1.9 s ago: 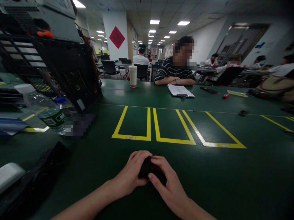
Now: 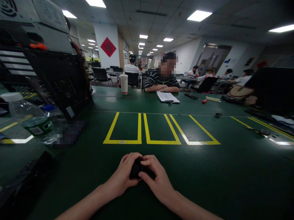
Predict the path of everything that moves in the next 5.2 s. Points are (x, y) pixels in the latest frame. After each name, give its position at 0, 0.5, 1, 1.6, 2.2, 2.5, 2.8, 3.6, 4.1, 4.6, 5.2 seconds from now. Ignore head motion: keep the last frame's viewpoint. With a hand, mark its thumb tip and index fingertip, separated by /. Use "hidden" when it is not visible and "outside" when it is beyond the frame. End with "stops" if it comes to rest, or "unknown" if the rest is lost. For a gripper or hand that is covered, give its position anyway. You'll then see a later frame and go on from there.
right hand: (143, 173)/(141, 166) (143, 173)/(141, 164) (143, 174)/(140, 166) (143, 172)/(141, 164) (147, 166)/(147, 156) (144, 168)/(143, 158) (138, 169)/(138, 161) (144, 170)/(141, 160) (142, 170)/(141, 159) (141, 168)/(140, 161) (142, 168)/(141, 162)

